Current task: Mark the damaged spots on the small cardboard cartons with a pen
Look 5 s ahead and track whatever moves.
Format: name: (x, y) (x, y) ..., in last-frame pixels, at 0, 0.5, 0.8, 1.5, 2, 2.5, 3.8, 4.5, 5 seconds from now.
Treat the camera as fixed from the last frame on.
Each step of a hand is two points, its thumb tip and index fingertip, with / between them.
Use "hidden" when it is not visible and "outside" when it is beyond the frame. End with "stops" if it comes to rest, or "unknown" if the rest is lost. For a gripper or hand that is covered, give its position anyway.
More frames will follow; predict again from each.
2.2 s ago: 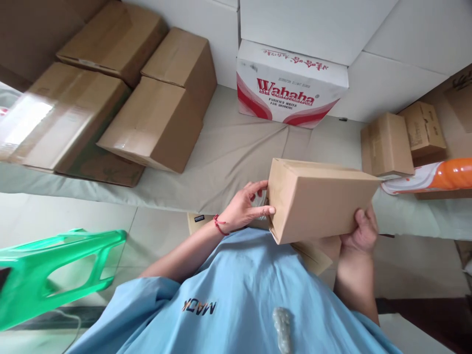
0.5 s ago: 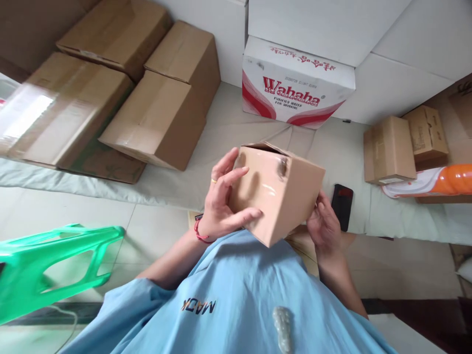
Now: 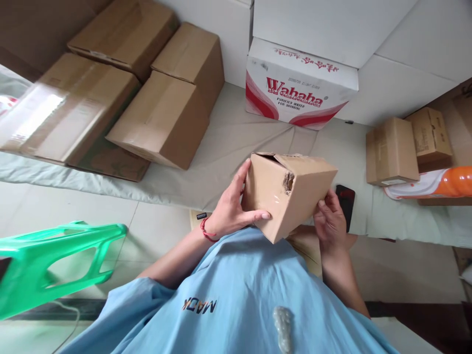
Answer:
tall brown carton with torn corner: (288, 194) (256, 187) (268, 196) (260, 199) stops
pen with black grip: hidden (315, 195) (310, 196) (333, 180) (328, 171) (300, 153) (298, 147) (295, 148) (292, 152)
left hand: (268, 219)/(250, 159) (275, 232)/(292, 214) (282, 246)/(283, 238) (282, 214)/(283, 207) stops
right hand: (319, 199)/(325, 186) (275, 203)/(272, 203) (306, 195)/(302, 188) (323, 185)/(327, 188) (304, 171)/(305, 165) (281, 166)/(283, 171) (279, 159)/(281, 165) (279, 157)/(281, 164) (278, 168)/(280, 175)

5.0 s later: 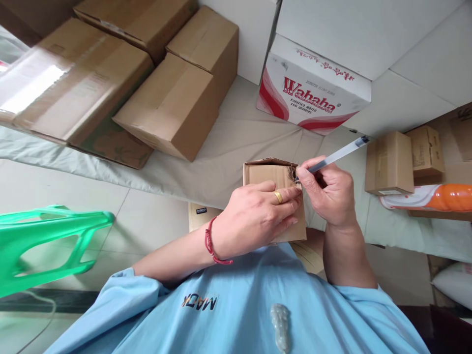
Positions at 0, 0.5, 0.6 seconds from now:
pen with black grip: (333, 157) (341, 155) (362, 156)
right hand: (301, 170)/(299, 177) (306, 167)/(305, 176) (322, 165)/(319, 173)

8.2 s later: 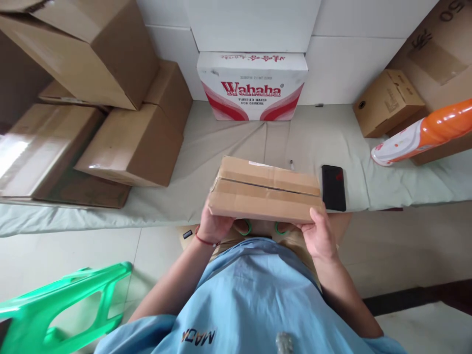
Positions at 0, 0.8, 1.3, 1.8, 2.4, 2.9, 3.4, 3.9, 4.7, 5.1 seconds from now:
flat taped carton with white label: (267, 192) (270, 202) (250, 190) (259, 193) (266, 197) (265, 199) (265, 202) (260, 200) stops
pen with black grip: (291, 165) (291, 165) (291, 165) (291, 165) (290, 168) (239, 145) (240, 149) stops
left hand: (215, 189)/(234, 187) (234, 222)/(225, 184) (223, 200)/(211, 185) (221, 190)/(217, 174) (257, 210)/(263, 199) (258, 215)/(263, 202) (259, 218)/(264, 206) (254, 213)/(260, 200) stops
right hand: (311, 207)/(308, 195) (302, 216)/(303, 204) (292, 223)/(294, 199) (307, 230)/(299, 216) (297, 176)/(299, 178) (220, 156)/(226, 158) (227, 161)/(230, 165) (225, 159)/(229, 164) (228, 157)/(231, 161) (229, 156)/(232, 161)

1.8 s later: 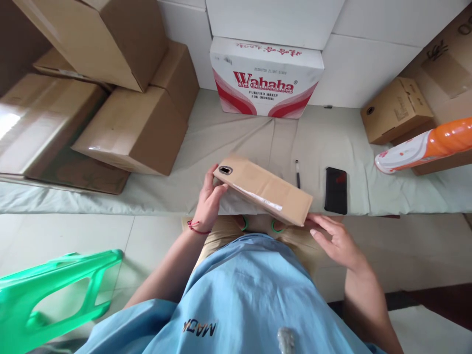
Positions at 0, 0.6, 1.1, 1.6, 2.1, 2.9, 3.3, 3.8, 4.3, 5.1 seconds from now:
flat taped carton with white label: (264, 190) (270, 195) (269, 197) stops
pen with black grip: (298, 174) (295, 168) (250, 140) (250, 143) (250, 143) (251, 143) stops
left hand: (226, 184)/(222, 168) (260, 207)/(268, 196) (261, 212)/(267, 199) (261, 215)/(268, 203) (258, 210)/(265, 198) (258, 210)/(265, 197) (257, 210)/(265, 196) (258, 210)/(265, 197) stops
right hand: (310, 231)/(302, 216) (300, 176)/(303, 179) (231, 150)/(236, 152) (237, 155)/(240, 159) (235, 153)/(238, 158) (238, 151)/(240, 156) (239, 150)/(241, 156) (243, 151)/(245, 156) (244, 152)/(246, 158) (241, 155)/(243, 161)

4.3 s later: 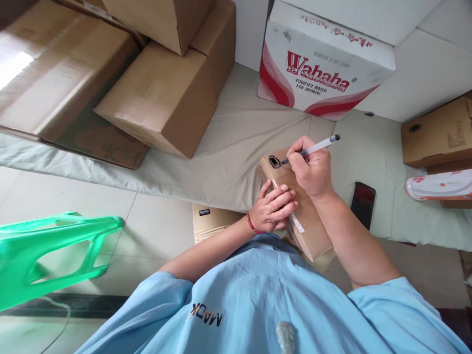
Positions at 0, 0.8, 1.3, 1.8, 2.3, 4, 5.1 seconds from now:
flat taped carton with white label: (297, 206) (297, 206) (297, 206) (297, 205) (299, 203) (293, 199) (291, 198)
pen with black grip: (311, 149) (308, 152) (310, 151) (320, 147) (336, 184) hidden hidden
black smartphone: (363, 206) (363, 206) (363, 206) (363, 206) (363, 206) (331, 193) (325, 196)
right hand: (290, 154)/(292, 162) (288, 157)/(289, 164) (292, 154)/(294, 164) (299, 146)/(298, 152) (331, 180)/(325, 175) (311, 213)/(341, 187) (304, 213)/(341, 188)

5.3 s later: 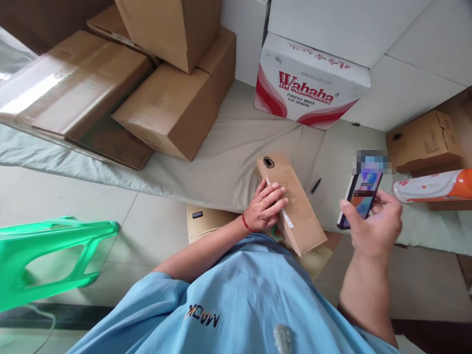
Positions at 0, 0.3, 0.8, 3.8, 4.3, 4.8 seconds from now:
flat taped carton with white label: (291, 204) (292, 203) (292, 204) hidden hidden (100, 71)
small printed carton with round hole: (423, 144) (423, 144) (423, 144) (423, 144) (389, 158) (345, 177)
black smartphone: (361, 195) (361, 211) (350, 206) stops
right hand: (338, 202)/(368, 192) (345, 216)/(372, 215) (318, 220)/(339, 193) unknown

